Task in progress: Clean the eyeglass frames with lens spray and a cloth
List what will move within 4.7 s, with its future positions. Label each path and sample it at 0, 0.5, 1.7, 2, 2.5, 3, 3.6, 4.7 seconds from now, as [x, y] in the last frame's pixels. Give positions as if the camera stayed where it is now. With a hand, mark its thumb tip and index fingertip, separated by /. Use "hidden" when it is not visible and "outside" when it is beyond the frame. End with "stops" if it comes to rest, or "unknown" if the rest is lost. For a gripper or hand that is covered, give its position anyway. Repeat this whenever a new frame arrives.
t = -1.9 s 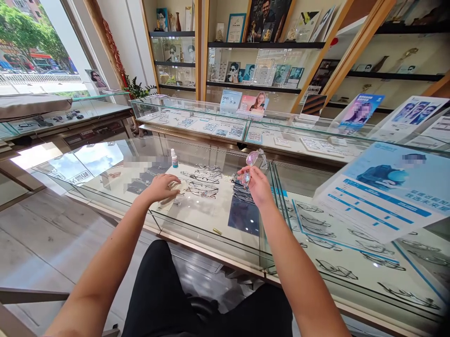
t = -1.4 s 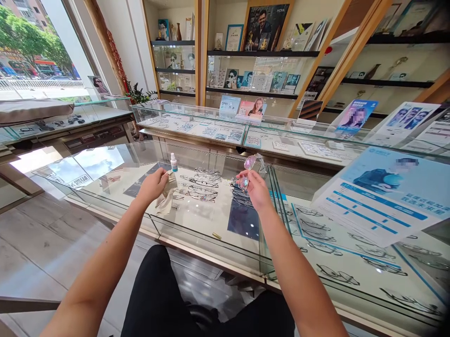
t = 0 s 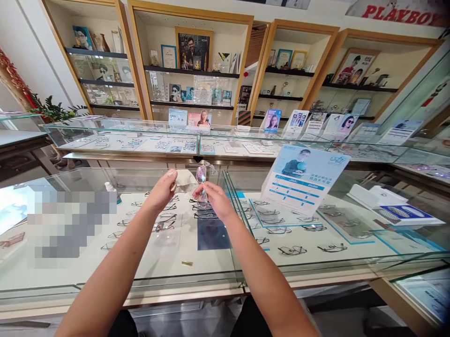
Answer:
beige cleaning cloth: [185, 179] [188, 183] [191, 191] [185, 187] [185, 187] [188, 187] [185, 187] [188, 183]
thin gold-rimmed eyeglasses: [202, 179] [199, 182] [195, 180] [188, 177] [189, 175] [190, 175] [185, 185] [186, 180]
left hand: [180, 170]/[174, 180] [183, 173]/[176, 184] [196, 181]/[196, 183] [189, 178]/[196, 177] [191, 180]/[190, 183] [192, 185]/[191, 185] [183, 178]/[188, 192] [192, 190]/[189, 184]
right hand: [202, 184]/[197, 193] [196, 189]/[192, 199] [191, 198]/[187, 203] [185, 190]/[183, 197] [187, 189]/[182, 195] [187, 192]/[183, 198] [183, 195]/[185, 207] [191, 188]/[190, 200]

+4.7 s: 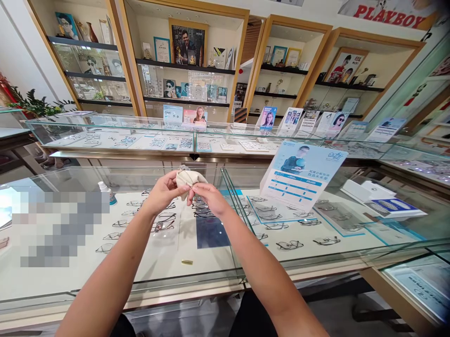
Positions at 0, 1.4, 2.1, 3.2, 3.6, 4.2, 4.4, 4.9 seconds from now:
beige cleaning cloth: [188, 181] [199, 197] [200, 196] [197, 197] [198, 199] [196, 194] [198, 196] [202, 195]
thin gold-rimmed eyeglasses: [186, 178] [203, 171] [208, 168] [197, 172] [198, 172] [200, 172] stops
left hand: [193, 188]/[189, 182] [191, 188]/[200, 202] [186, 186]/[203, 192] [201, 185]/[196, 203] [205, 190]/[196, 198] [205, 188]/[200, 191] [196, 182]/[196, 195] [210, 195]/[205, 196]
right hand: [191, 186]/[190, 199] [205, 175]/[198, 183] [211, 174]/[203, 182] [199, 178]/[189, 183] [199, 178]/[190, 184] [200, 178]/[186, 185] [199, 179]/[186, 182] [203, 176]/[195, 181]

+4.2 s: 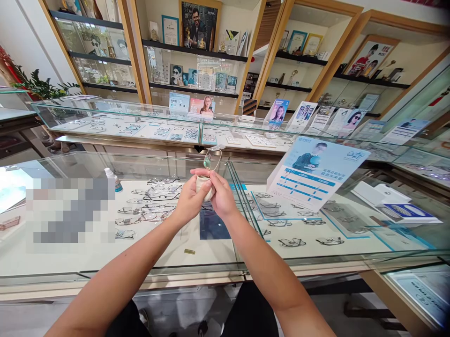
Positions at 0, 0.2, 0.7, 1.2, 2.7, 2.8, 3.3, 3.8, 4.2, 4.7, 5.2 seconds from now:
beige cleaning cloth: [205, 186] [206, 188] [210, 188] [209, 189] [178, 188] [176, 189] [183, 176] [184, 185] [183, 189] [175, 184] [178, 185]
thin gold-rimmed eyeglasses: [210, 164] [210, 165] [211, 164] [212, 164] [208, 159] [206, 158] [201, 166] [200, 166] [200, 166] [197, 164] [201, 160]
left hand: [214, 180]/[208, 183] [206, 174]/[203, 188] [219, 189]/[213, 189] [210, 176]/[207, 188] [183, 160]/[176, 180] [182, 160]/[174, 181] [205, 177]/[194, 156] [207, 180]/[195, 161] [207, 182]/[196, 161] [191, 165]/[171, 150] [191, 165]/[175, 151]
right hand: [210, 170]/[194, 176] [209, 171]/[195, 174] [213, 169]/[204, 173] [211, 172]/[203, 173] [223, 165]/[221, 169] [221, 166]/[220, 170] [211, 174]/[210, 181] [211, 175]/[211, 184] [213, 176]/[209, 182] [211, 176]/[220, 163] [219, 169]/[224, 155]

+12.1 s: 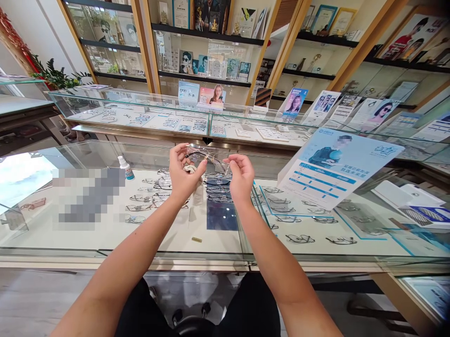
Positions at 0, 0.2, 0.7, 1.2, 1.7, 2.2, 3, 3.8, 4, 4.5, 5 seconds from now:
beige cleaning cloth: [192, 173] [194, 174] [197, 176] [196, 173] [201, 185] [220, 202] [219, 195] [125, 179] [124, 183] [136, 189] [136, 189]
thin gold-rimmed eyeglasses: [209, 158] [209, 160] [208, 161] [213, 158] [210, 153] [235, 199] [230, 206] [222, 207] stops
black-rimmed eyeglasses: hidden hidden hidden hidden hidden [219, 180] [219, 180] [219, 180] [217, 184] [212, 165] [210, 165]
left hand: [207, 160]/[189, 145] [210, 163]/[193, 147] [214, 168]/[199, 147] [210, 162]/[196, 147] [213, 164]/[212, 164] [223, 201]/[223, 205] [227, 195]/[221, 201] [160, 166]/[151, 162] [160, 167]/[153, 164] [208, 163]/[206, 168] [208, 164]/[205, 169]
right hand: [232, 160]/[230, 159] [227, 160]/[224, 158] [216, 165]/[215, 169] [217, 164]/[216, 165] [215, 168]/[209, 165] [255, 154]/[258, 151] [226, 189]/[226, 199] [221, 191]/[221, 199] [225, 187]/[225, 197] [216, 167]/[210, 170] [212, 170]/[206, 167]

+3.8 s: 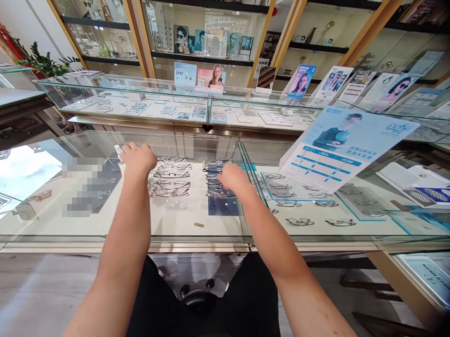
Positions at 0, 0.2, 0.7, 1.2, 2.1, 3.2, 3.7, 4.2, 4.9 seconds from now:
beige cleaning cloth: [123, 168] [122, 173] [135, 178] stops
black-rimmed eyeglasses: [217, 169] [217, 171] [211, 151] [208, 152] [210, 147] [210, 145] [230, 139] [232, 139] [229, 141]
left hand: [159, 155]/[149, 151] [159, 156]/[151, 153] [206, 150]/[205, 156] [207, 151]/[204, 156] [204, 150]/[202, 153] [207, 155]/[211, 150] [210, 156]/[209, 156] [154, 138]/[125, 123] [135, 147]/[119, 144]
right hand: [222, 178]/[222, 186] [225, 174]/[225, 184] [215, 153]/[209, 157] [211, 157]/[205, 154] [214, 152]/[217, 155] [218, 149]/[222, 151] [234, 141]/[233, 143] [235, 140]/[235, 142] [231, 143]/[232, 144]

